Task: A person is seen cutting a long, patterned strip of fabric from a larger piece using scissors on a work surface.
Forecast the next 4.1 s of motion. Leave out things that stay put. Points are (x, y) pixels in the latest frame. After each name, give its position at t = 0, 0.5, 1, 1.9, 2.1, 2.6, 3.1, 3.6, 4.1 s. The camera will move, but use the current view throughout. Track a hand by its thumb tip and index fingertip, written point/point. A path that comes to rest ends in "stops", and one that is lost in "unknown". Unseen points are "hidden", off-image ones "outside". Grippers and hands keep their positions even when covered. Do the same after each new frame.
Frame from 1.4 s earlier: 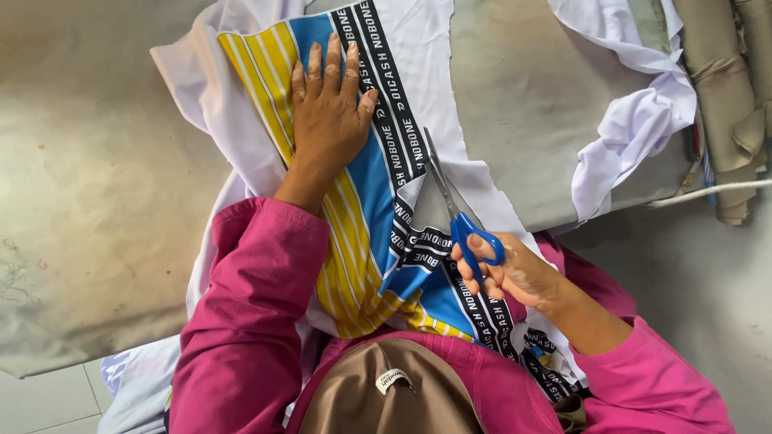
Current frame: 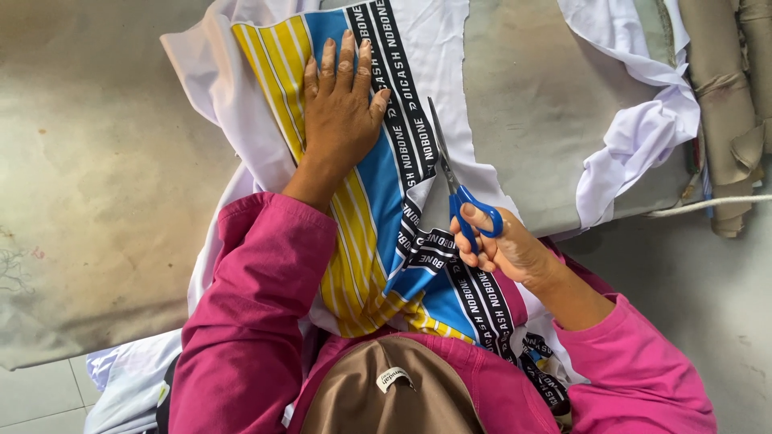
blue-handled scissors: (455, 189) (454, 189) (446, 170) (441, 147) (442, 148) (438, 133) (434, 132) (428, 108) (428, 106)
right hand: (465, 205)/(452, 231) (458, 209)/(457, 227) (452, 185)/(444, 211) (446, 163)/(443, 190) (444, 166)/(444, 190) (441, 150)/(437, 176) (433, 151)/(437, 173) (426, 124)/(429, 150) (424, 123)/(429, 146)

